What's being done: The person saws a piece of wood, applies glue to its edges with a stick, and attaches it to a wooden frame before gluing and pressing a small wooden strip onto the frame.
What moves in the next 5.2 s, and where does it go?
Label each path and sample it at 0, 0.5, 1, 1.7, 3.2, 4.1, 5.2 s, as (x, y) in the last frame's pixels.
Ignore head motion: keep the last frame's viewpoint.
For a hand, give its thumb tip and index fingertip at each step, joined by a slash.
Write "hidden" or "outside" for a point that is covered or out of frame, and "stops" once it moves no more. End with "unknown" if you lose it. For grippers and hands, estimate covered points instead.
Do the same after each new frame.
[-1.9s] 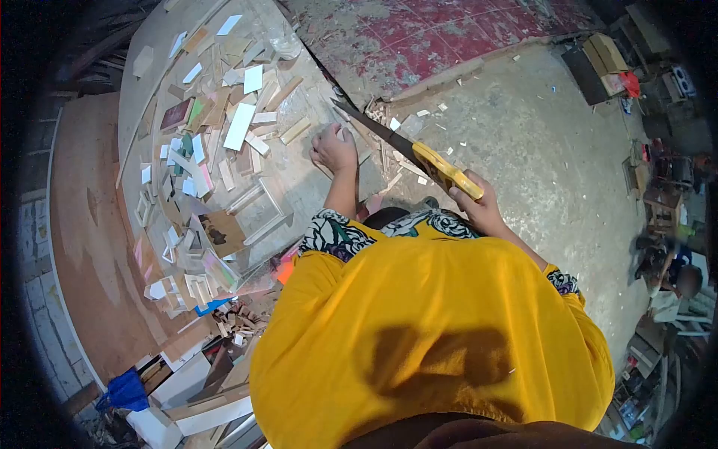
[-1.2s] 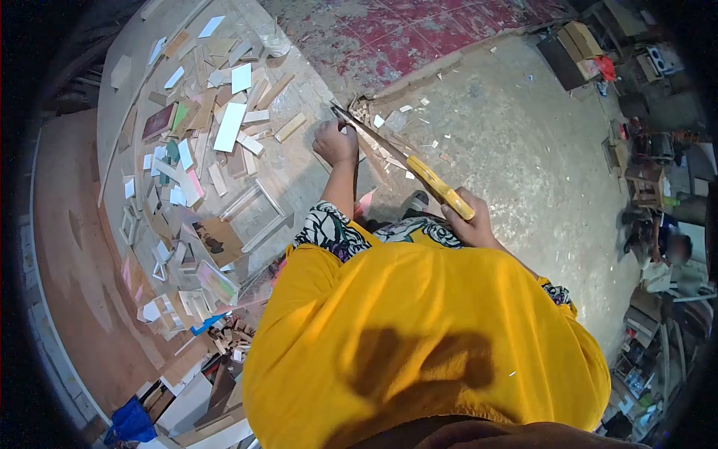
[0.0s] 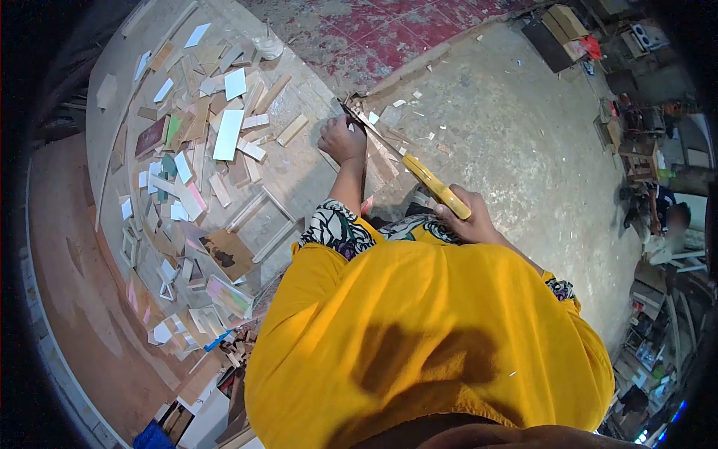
hand saw with yellow handle: (401, 157) (398, 157) (398, 155) (394, 144) (379, 137) (384, 133) (373, 106)
right hand: (436, 208)/(444, 207) (434, 208)/(441, 204) (431, 205)/(442, 206) (424, 190)/(430, 190) (403, 177)/(406, 170) (410, 170)/(417, 171) (399, 145)/(406, 146)

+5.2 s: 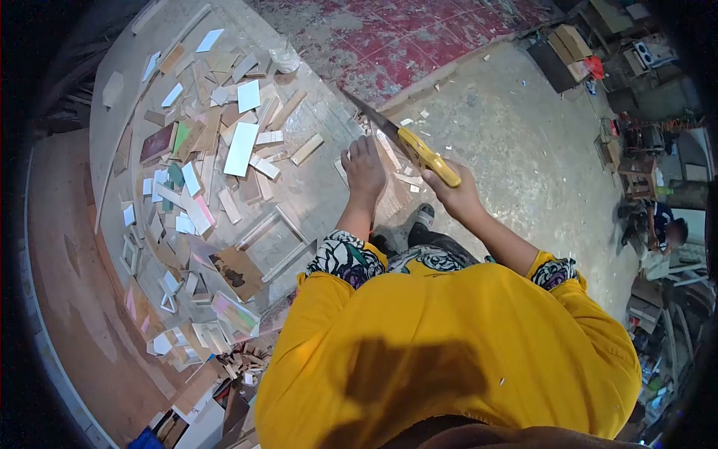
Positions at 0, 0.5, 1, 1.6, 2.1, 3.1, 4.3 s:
hand saw with yellow handle: (397, 134) (400, 149) (395, 150) (391, 149) (386, 133) (388, 143) (373, 134)
left hand: (377, 155)/(371, 137) (379, 153)/(370, 139) (378, 154)/(367, 139) (371, 152)/(362, 137) (372, 152)/(363, 138) (385, 172)/(370, 146) (382, 171)/(371, 146)
right hand: (422, 176)/(427, 176) (425, 192)/(431, 193) (418, 192)/(423, 191) (413, 186)/(419, 184) (408, 156)/(411, 154) (405, 184)/(410, 182) (389, 156)/(395, 156)

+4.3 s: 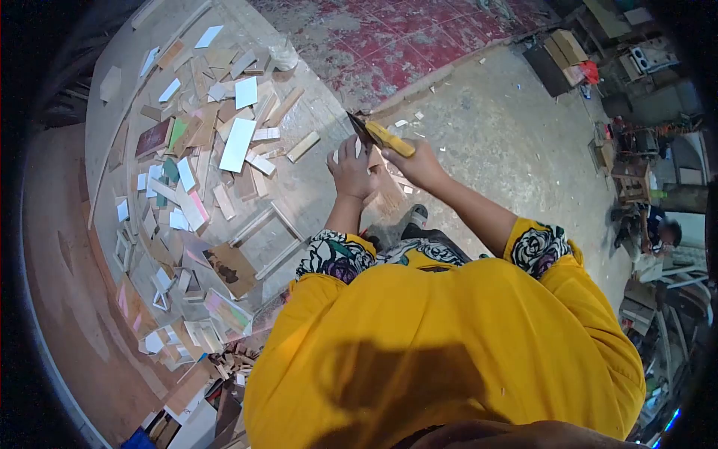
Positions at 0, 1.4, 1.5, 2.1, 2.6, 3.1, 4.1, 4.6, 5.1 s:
hand saw with yellow handle: (370, 131) (401, 156) (398, 150) (404, 153) (384, 145) (373, 140) (392, 150) (409, 164) (386, 151)
right hand: (385, 153)/(391, 154) (427, 188)/(432, 183) (425, 184)/(430, 181) (430, 178)/(436, 180) (408, 175)/(414, 172) (387, 164)/(393, 159) (414, 175)/(418, 174) (431, 184)/(436, 183) (398, 175)/(404, 173)

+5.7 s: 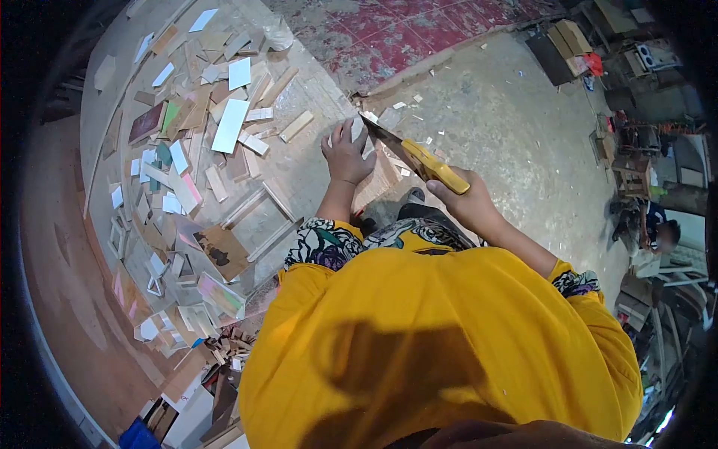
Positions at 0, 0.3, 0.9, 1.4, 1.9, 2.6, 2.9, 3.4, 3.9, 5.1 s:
hand saw with yellow handle: (403, 148) (370, 126) (394, 139) (376, 114) (264, 93) (247, 92) stops
square plywood piece: (351, 144) (351, 142) (354, 144) (352, 147) (351, 143) (346, 146) (338, 145) (339, 141) (339, 137) (274, 134)
left hand: (373, 154)/(366, 130) (372, 150)/(365, 129) (374, 155)/(365, 128) (372, 156)/(349, 122) (357, 157)/(316, 145) (356, 167)/(316, 154) (347, 163)/(313, 144) (330, 175)/(322, 162) (344, 157)/(330, 143) (283, 141)/(253, 126)
right hand: (431, 186)/(436, 187) (371, 145)/(381, 140) (412, 163)/(417, 160) (435, 164)/(438, 152) (322, 102)/(315, 96) (349, 133)/(331, 126) (342, 135)/(328, 130) (333, 128)/(323, 103) (277, 18)/(277, 18) outside

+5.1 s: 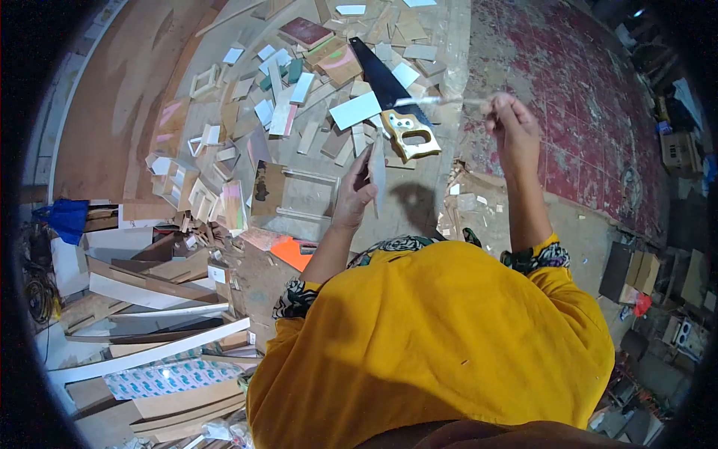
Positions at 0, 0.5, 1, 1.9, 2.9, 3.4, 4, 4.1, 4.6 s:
square plywood piece: (378, 171) (376, 162) (372, 160) (365, 160) (354, 153) (352, 154) (363, 148) (368, 151) (366, 159)
thin wooden glue stick: (445, 101) (431, 139) (427, 134) (395, 153) (481, 72) (462, 77) (431, 99) (417, 110) (410, 121)
left hand: (379, 189)/(372, 148) (388, 192)/(356, 129) (387, 191)/(350, 127) (381, 183)/(335, 130) (370, 176)/(324, 127) (369, 177)/(320, 128) (378, 176)/(327, 117) (381, 180)/(331, 117) (379, 191)/(330, 121)
right hand: (502, 100)/(489, 101) (484, 144)/(473, 140) (477, 145)/(467, 139) (427, 175)/(421, 167) (504, 84)/(501, 77) (471, 69)/(470, 69) (486, 93)/(477, 91) (472, 101)/(464, 99) (458, 123)/(451, 119)

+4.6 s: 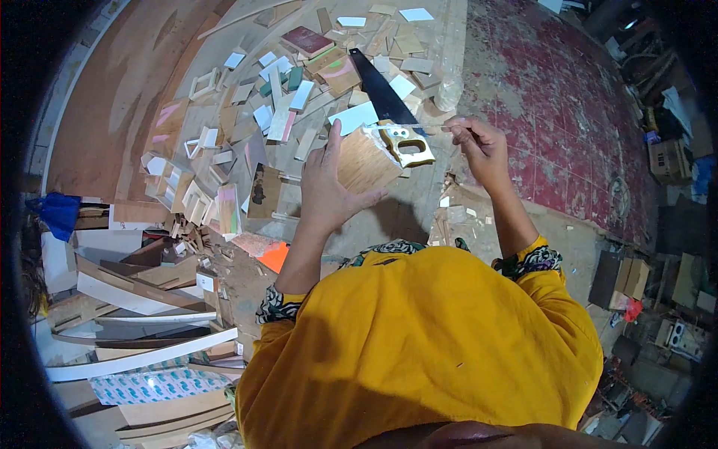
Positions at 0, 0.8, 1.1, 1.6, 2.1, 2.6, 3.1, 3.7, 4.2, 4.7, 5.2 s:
square plywood piece: (368, 162) (353, 156) (350, 157) (335, 152) (319, 138) (334, 122) (337, 128) (343, 131) (328, 142) (328, 142) (341, 131)
thin wooden glue stick: (411, 127) (421, 150) (458, 121) (458, 85) (475, 78) (406, 143) (413, 149) (475, 100) (456, 89) (459, 89) (446, 110)
left hand: (381, 192)/(336, 123) (366, 162)/(320, 118) (346, 156)/(335, 139) (319, 159)/(315, 144) (308, 150)/(307, 138) (315, 137)/(320, 126) (313, 145)/(321, 132) (322, 146)/(327, 133) (310, 158)/(315, 145) (312, 157)/(316, 145) (320, 146)/(324, 134)
right hand: (456, 129)/(449, 125) (470, 164)/(462, 160) (494, 138)/(489, 132) (467, 83)/(466, 82) (500, 73)/(506, 73) (457, 148)/(450, 141) (462, 160)/(457, 153) (509, 124)/(509, 119) (465, 84)/(464, 85) (469, 95)/(468, 93) (492, 115)/(487, 110)

